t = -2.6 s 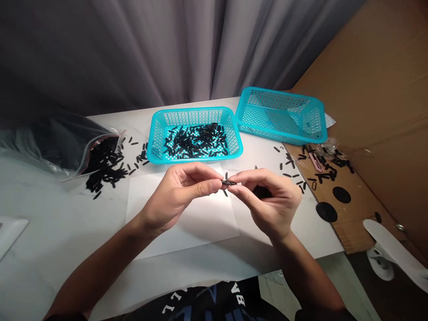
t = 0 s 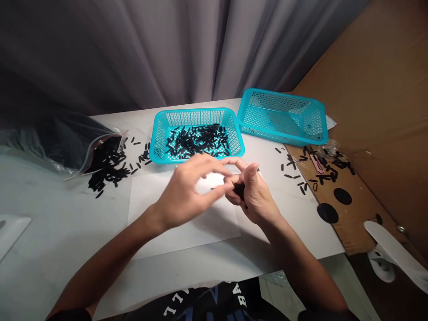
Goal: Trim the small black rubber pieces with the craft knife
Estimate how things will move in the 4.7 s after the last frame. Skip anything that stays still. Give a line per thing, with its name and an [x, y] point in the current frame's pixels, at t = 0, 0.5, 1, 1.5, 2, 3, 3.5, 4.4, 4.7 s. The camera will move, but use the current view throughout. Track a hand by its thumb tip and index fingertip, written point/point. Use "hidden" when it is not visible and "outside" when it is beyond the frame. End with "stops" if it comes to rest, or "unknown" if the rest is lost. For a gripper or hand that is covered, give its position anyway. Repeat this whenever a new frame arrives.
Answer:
small black rubber piece: hidden [220, 171] [221, 169] [223, 172] [224, 177] [223, 181] [223, 183] [221, 175] hidden
handful of black rubber pieces: [239, 190] [243, 182] [245, 180] [252, 182] [252, 188] [255, 193] stops
left hand: [227, 179]/[228, 171] [221, 172]/[218, 175] [221, 171]/[221, 167] [222, 175]/[222, 171] [223, 177]/[217, 178] [220, 181]/[219, 191] [226, 189]/[220, 186] [218, 172]/[212, 177] [213, 169]/[211, 152]
right hand: [250, 162]/[218, 168] [221, 172]/[218, 175] [222, 173]/[223, 174] [225, 175]/[227, 171] [224, 181]/[226, 178] [226, 185]/[223, 181] [227, 186]/[226, 182] stops

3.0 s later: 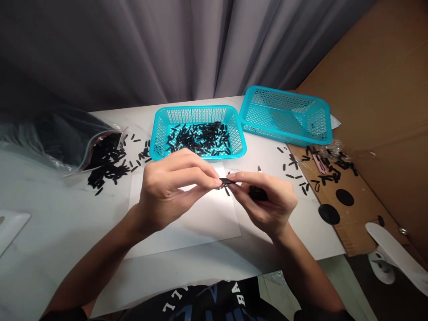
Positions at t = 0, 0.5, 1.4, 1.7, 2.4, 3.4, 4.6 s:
handful of black rubber pieces: [258, 193] [260, 195] [260, 194] [261, 194] [265, 193] [272, 194] [255, 184]
left hand: [222, 180]/[221, 191] [228, 189]/[222, 186] [219, 171]/[213, 176] [214, 168]/[213, 150] [227, 186]/[228, 182] [227, 183]/[227, 178] [221, 177]/[220, 180]
right hand: [228, 184]/[224, 181] [229, 186]/[228, 182] [228, 184]/[228, 183] [226, 185]/[228, 183] [231, 182]/[235, 179] [247, 174]/[254, 173] [225, 178]/[224, 174]

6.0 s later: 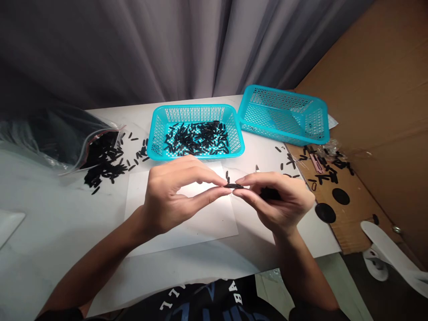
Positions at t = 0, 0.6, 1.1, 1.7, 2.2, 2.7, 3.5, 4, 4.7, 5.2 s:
small black rubber piece: [234, 186] [234, 188] [234, 190] [230, 177] [228, 177] [232, 181] [232, 182] [217, 166] hidden hidden
handful of black rubber pieces: [270, 193] [272, 196] [273, 198] [254, 187] [260, 189] [267, 191] [264, 190] [263, 193] [262, 195] [238, 191]
left hand: [229, 188]/[225, 188] [232, 192]/[225, 190] [233, 191]/[231, 191] [228, 180]/[227, 185] [227, 181]/[222, 187] [229, 184]/[228, 187] [228, 187]/[228, 188] [216, 172]/[225, 163] [223, 176]/[221, 173] [219, 175]/[217, 172]
right hand: [232, 186]/[236, 185] [233, 188]/[234, 189] [229, 193]/[233, 189] [226, 179]/[225, 175] [252, 160]/[247, 161] [233, 181]/[233, 177] [231, 182]/[233, 181] [219, 173]/[214, 176] [262, 169]/[259, 188] [199, 183]/[202, 186]

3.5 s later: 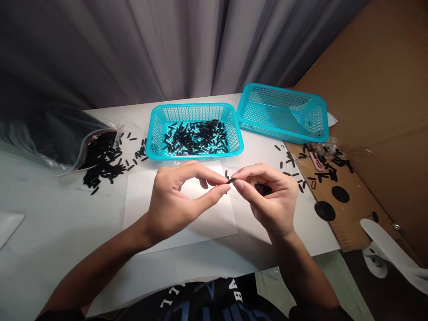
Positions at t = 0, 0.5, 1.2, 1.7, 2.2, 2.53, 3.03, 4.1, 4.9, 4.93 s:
small black rubber piece: [230, 181] [215, 166] hidden hidden hidden hidden hidden hidden hidden hidden
handful of black rubber pieces: [263, 189] [262, 191] [262, 193] [237, 190] [217, 186] stops
empty turquoise plastic basket: [283, 112] [283, 112] [283, 112] [283, 112] [283, 112] [283, 112] [283, 112] hidden [366, 99] [366, 99]
pink craft knife: [316, 161] [316, 161] [316, 161] [316, 161] [318, 160] [319, 159] [320, 158] hidden [350, 148] [351, 148]
left hand: [227, 186]/[226, 187] [215, 171]/[223, 162] [222, 175]/[220, 172] [217, 174]/[215, 171] [216, 169]/[215, 162] [215, 169]/[216, 163] [214, 168]/[216, 163] [212, 167]/[214, 163] stops
right hand: [230, 181]/[231, 180] [217, 172]/[213, 175] [261, 168]/[258, 186] [198, 182]/[201, 185] [284, 149]/[279, 146] [308, 156]/[318, 150] [315, 155]/[323, 151] unknown

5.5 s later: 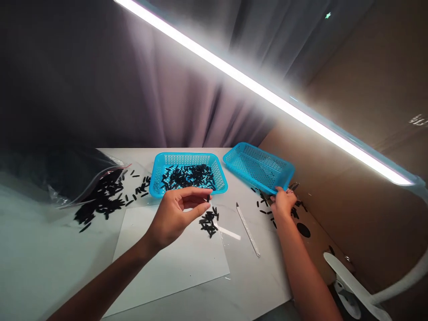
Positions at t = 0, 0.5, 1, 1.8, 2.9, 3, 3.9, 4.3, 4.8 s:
small black rubber piece: [209, 197] [212, 205] [196, 188] [215, 178] [209, 175] [208, 176] [208, 177] stops
pink craft knife: [291, 192] [284, 193] [224, 207] [259, 219] [232, 182] [230, 182] [228, 183] [225, 185] [225, 186]
left hand: [212, 203]/[213, 192] [215, 212]/[215, 199] [201, 191]/[195, 185] [215, 180]/[211, 179] [210, 176]/[206, 176] [211, 176]/[206, 176] [211, 175]/[205, 177] [208, 174]/[202, 177] [213, 180]/[206, 181]
right hand: [275, 178]/[279, 178] [282, 187]/[277, 186] [196, 193]/[199, 189] [222, 183]/[217, 183] [221, 177]/[212, 170] [221, 178]/[212, 170] [221, 181]/[213, 171] [217, 183]/[211, 171] [217, 186]/[211, 169]

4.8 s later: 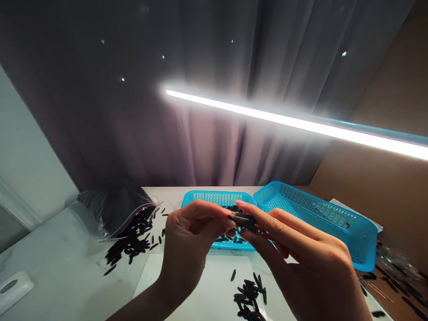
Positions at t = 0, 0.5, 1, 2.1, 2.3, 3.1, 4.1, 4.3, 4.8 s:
pink craft knife: [248, 223] [250, 223] [258, 220] [248, 224] [248, 225] [249, 226] [248, 226] stops
left hand: [238, 218]/[228, 219] [234, 214]/[226, 217] [233, 215]/[224, 219] [233, 218]/[226, 219] [230, 218]/[226, 218] [237, 218]/[226, 225] [233, 219]/[224, 223] [234, 219]/[224, 223] [230, 215]/[224, 222]
right hand: [246, 229]/[235, 204] [245, 230]/[234, 206] [251, 231]/[242, 207] [245, 234]/[234, 209] [243, 234]/[232, 211] [246, 234]/[234, 209] [245, 233]/[233, 208] [245, 234]/[233, 209] [244, 238]/[230, 210]

